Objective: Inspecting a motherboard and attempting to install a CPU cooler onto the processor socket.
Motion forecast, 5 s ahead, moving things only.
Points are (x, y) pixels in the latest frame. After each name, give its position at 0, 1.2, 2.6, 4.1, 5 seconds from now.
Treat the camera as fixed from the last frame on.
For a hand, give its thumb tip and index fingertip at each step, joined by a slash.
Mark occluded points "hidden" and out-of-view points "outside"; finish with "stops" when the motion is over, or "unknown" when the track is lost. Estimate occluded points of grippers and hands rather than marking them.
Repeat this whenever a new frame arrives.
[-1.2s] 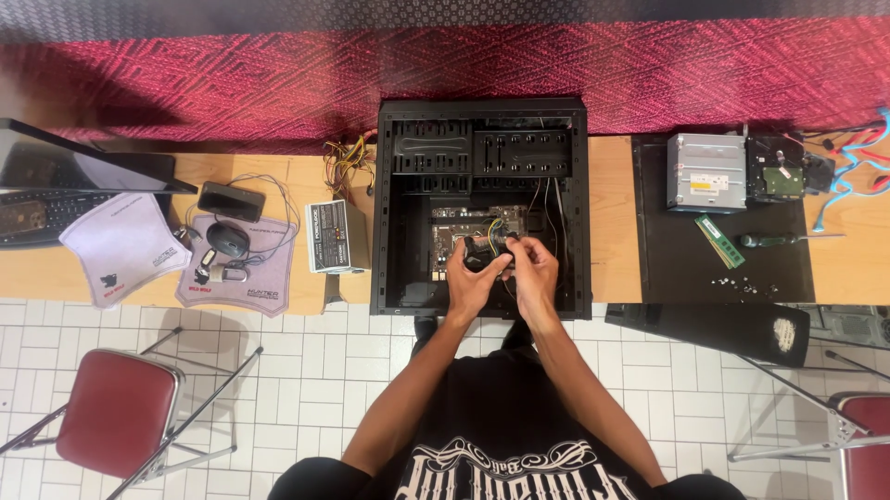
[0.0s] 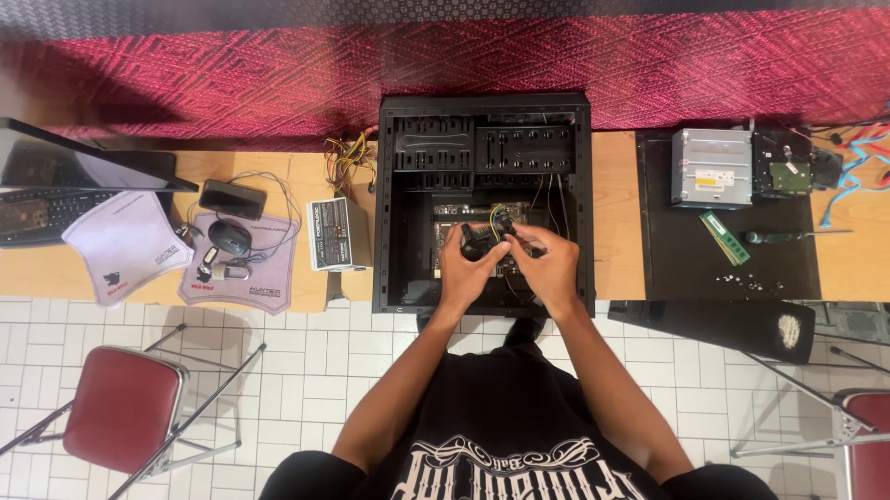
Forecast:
black CPU cooler with fan: (489, 243) (490, 247) (489, 246) (531, 226) (579, 195)
left hand: (511, 244)/(485, 228) (510, 249)/(483, 241) (514, 258)/(494, 234) (507, 231)/(517, 210) (472, 239)/(479, 249)
right hand: (507, 240)/(514, 224) (513, 246)/(512, 239) (518, 246)/(520, 238) (522, 266)/(528, 187) (582, 201)/(588, 180)

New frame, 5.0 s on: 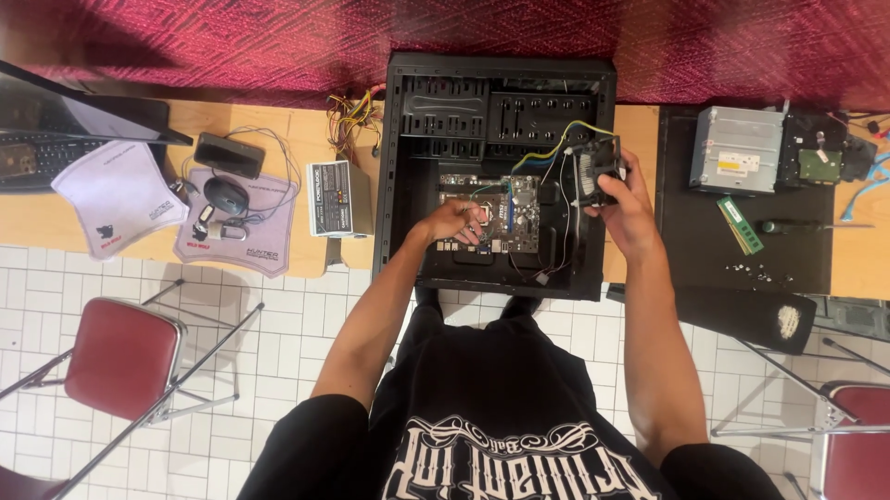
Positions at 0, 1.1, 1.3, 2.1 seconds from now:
black CPU cooler with fan: (597, 169) (499, 226) (476, 225) (495, 189)
left hand: (478, 209)/(485, 220) (506, 225)/(494, 203) (481, 241)/(475, 206) (492, 157)/(503, 141)
right hand: (600, 176)/(609, 153) (499, 248)/(532, 214) (525, 242)/(536, 203) (514, 206)/(528, 202)

